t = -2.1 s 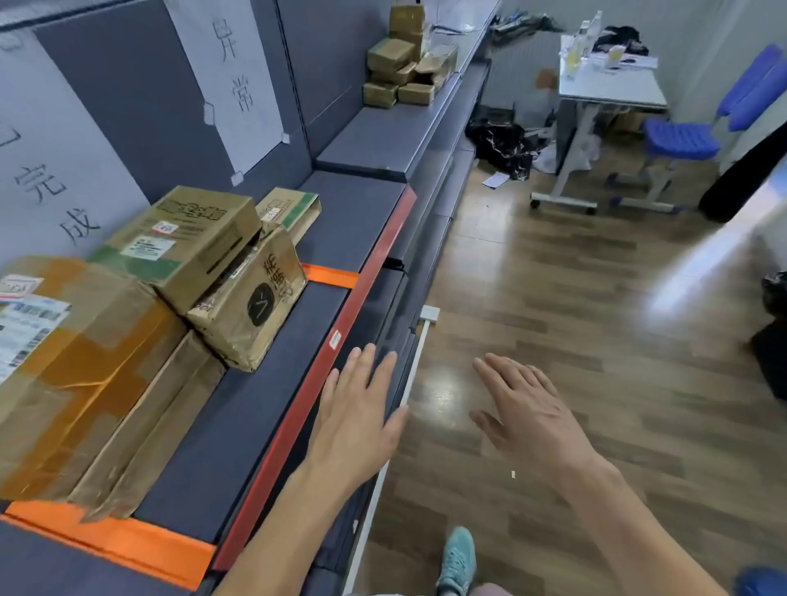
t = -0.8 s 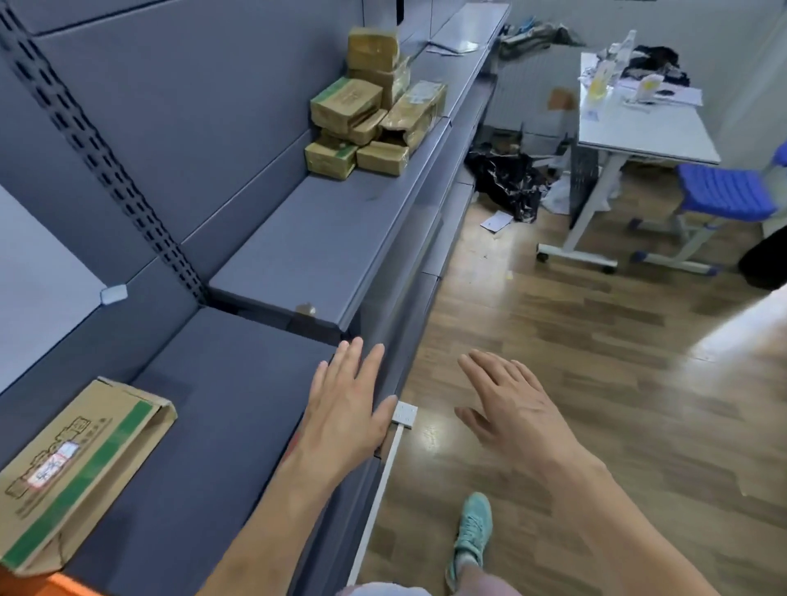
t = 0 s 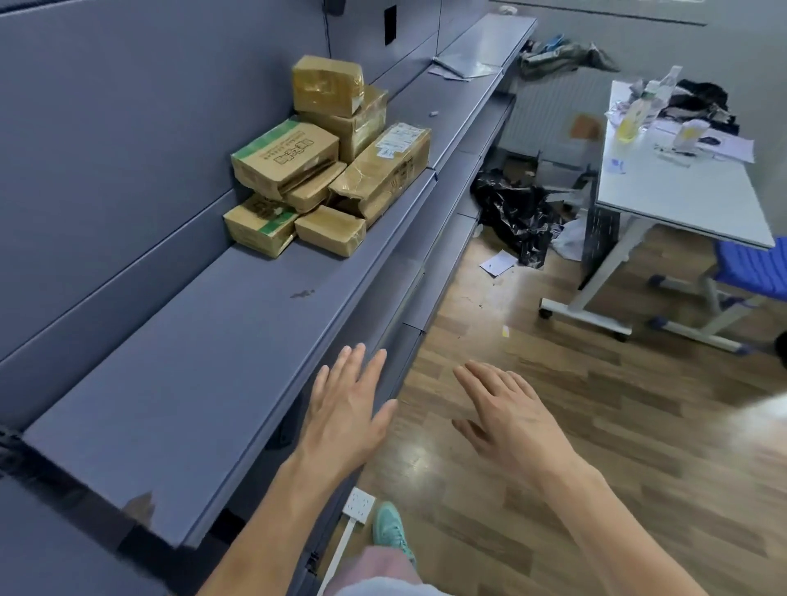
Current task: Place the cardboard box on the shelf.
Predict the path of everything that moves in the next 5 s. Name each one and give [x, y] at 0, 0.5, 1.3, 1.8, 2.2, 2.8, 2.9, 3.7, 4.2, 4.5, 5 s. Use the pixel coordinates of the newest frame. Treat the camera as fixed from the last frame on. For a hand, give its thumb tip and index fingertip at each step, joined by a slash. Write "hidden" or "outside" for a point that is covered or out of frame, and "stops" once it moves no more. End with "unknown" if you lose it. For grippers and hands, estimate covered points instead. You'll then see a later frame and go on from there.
small cardboard box with white shipping label: [331, 231] [331, 231] [331, 231] [326, 225] [323, 246] [307, 266] [300, 264] [309, 250] [309, 250] [313, 250] [316, 241]
left hand: [389, 388]/[376, 337] [339, 293]/[319, 258] [342, 278]/[306, 264] [327, 293]/[287, 283] [315, 299]/[277, 286] [303, 284]/[276, 290] [304, 262]/[305, 279] [321, 219]/[304, 235] [301, 222]/[278, 244] [295, 209]/[263, 228] [300, 267]/[265, 266]
right hand: [452, 413]/[456, 361] [390, 299]/[385, 261] [357, 244]/[336, 225] [337, 258]/[319, 226] [341, 270]/[326, 244] [330, 281]/[308, 246] [324, 276]/[298, 238] [323, 234]/[310, 218] [326, 216]/[308, 221] [323, 224]/[303, 220] [321, 215]/[299, 204]

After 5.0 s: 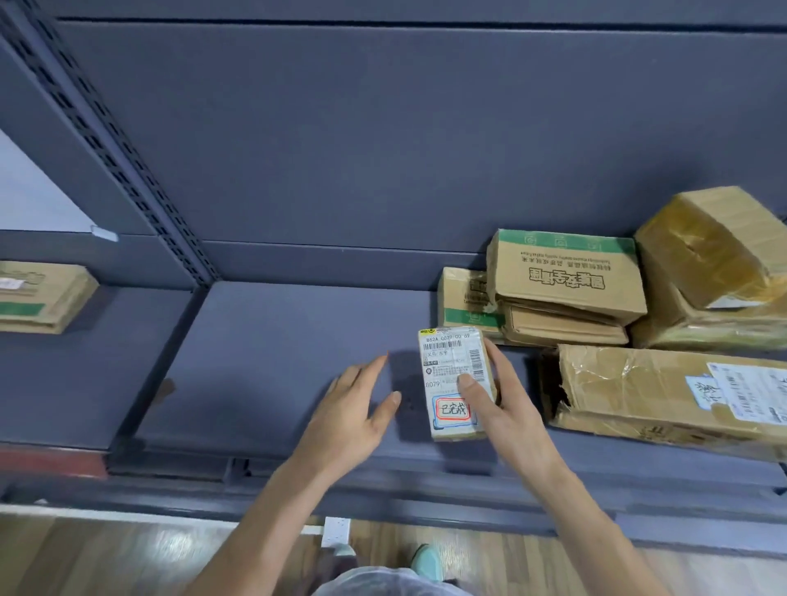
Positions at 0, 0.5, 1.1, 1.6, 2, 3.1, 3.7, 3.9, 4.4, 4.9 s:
small cardboard box with white shipping label: [456, 382] [384, 393] [185, 469] outside outside outside outside outside outside outside
left hand: [394, 391]/[382, 351] [328, 425]/[308, 384] [107, 516]/[76, 465] outside outside outside outside outside outside outside
right hand: [463, 379]/[476, 339] [388, 386]/[397, 345] [179, 464]/[194, 407] outside outside outside outside outside outside outside

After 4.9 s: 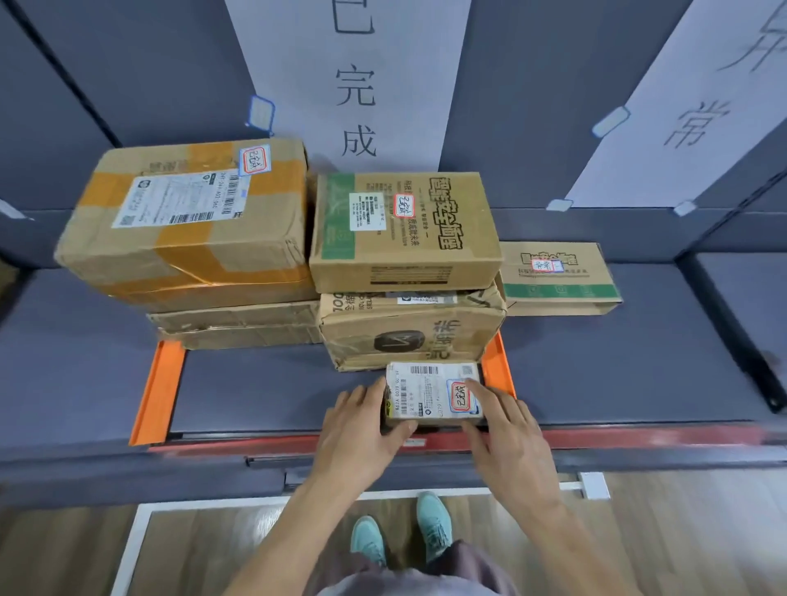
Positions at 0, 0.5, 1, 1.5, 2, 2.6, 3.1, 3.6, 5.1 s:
left hand: [411, 414]/[390, 369] [413, 419]/[378, 360] [419, 437]/[405, 376] [618, 469]/[613, 401] outside outside outside outside outside
right hand: [468, 429]/[470, 386] [491, 435]/[487, 385] [501, 455]/[511, 403] [698, 501]/[716, 447] outside outside outside outside outside

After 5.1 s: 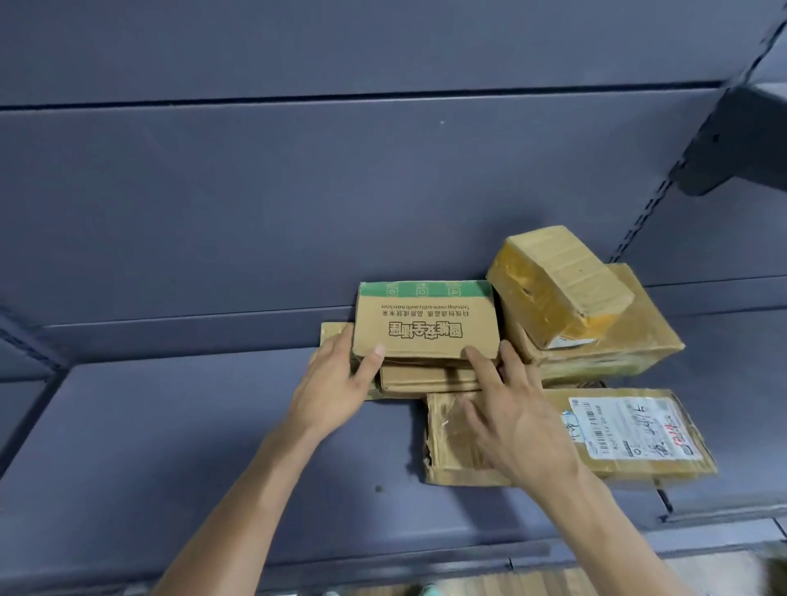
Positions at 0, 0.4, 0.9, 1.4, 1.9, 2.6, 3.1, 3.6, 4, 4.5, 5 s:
flat printed cardboard box with green stripe: [425, 322] [387, 331] [277, 419] [257, 458] [258, 472] [279, 462] [264, 460] [211, 464] [225, 454] [243, 447] [245, 464]
left hand: [380, 345]/[372, 328] [334, 346]/[315, 317] [186, 419]/[219, 407] [145, 414]/[193, 414] [168, 436]/[202, 432] [219, 474]/[206, 422] [166, 459]/[185, 464] [167, 422]/[182, 407] [134, 428]/[165, 396] [150, 459]/[179, 439] [172, 477]/[189, 461]
right hand: [463, 391]/[476, 342] [437, 386]/[447, 344] [307, 422]/[346, 365] [282, 478]/[319, 397] [294, 452]/[318, 445] [318, 476]/[330, 452] [290, 425]/[319, 408] [193, 479]/[269, 409] [266, 477]/[285, 434] [277, 459]/[302, 423] [280, 469]/[279, 452]

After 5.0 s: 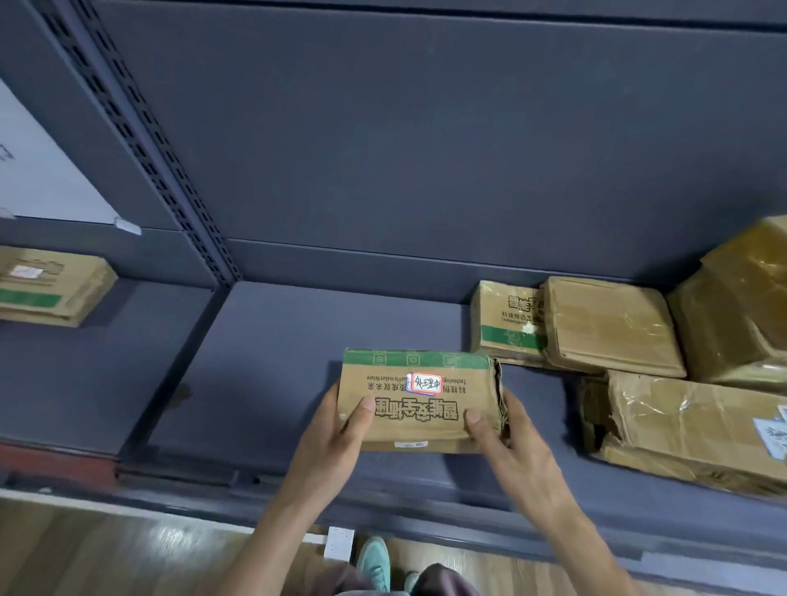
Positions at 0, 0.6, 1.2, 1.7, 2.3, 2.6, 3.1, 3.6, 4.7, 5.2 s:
flat printed cardboard box with green stripe: [421, 399] [361, 450] outside outside outside outside outside outside outside outside
left hand: [367, 396]/[375, 385] [300, 469]/[295, 448] outside outside outside outside outside outside outside outside
right hand: [469, 411]/[475, 394] [417, 425]/[419, 390] [98, 567]/[48, 550] outside outside outside outside outside outside outside

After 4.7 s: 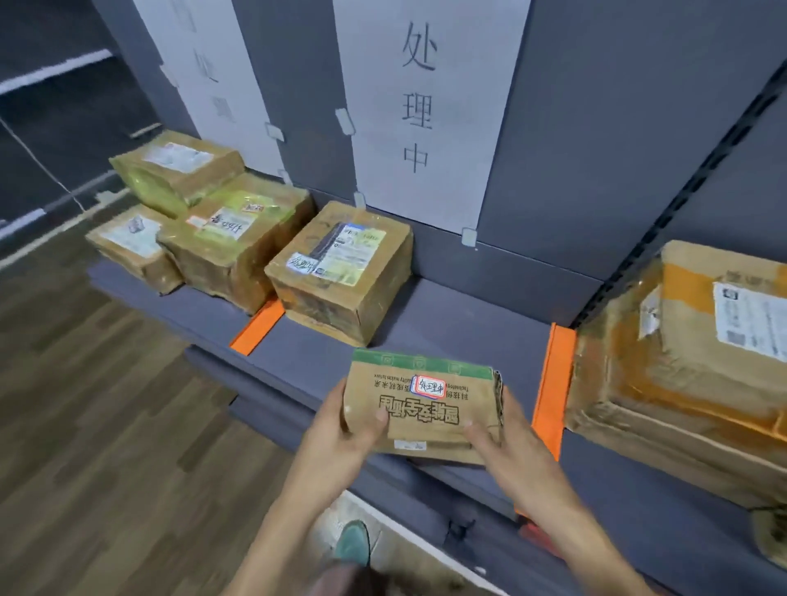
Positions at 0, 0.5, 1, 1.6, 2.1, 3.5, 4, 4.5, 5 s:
flat printed cardboard box with green stripe: [423, 406] [432, 388] [439, 360] [447, 313] [450, 301] stops
left hand: [385, 407]/[376, 382] [392, 394]/[392, 348] [392, 381]/[401, 342] [397, 324]/[426, 286] [410, 306]/[430, 264] [412, 359]/[419, 310] [417, 408]/[433, 359] [453, 451]/[461, 386] outside/[663, 574]
right hand: [468, 417]/[482, 378] [442, 425]/[498, 398] [447, 392]/[488, 350] [454, 340]/[491, 306] [461, 329]/[496, 294] [465, 363]/[501, 323] [472, 467]/[503, 430] [512, 494]/[546, 444] outside

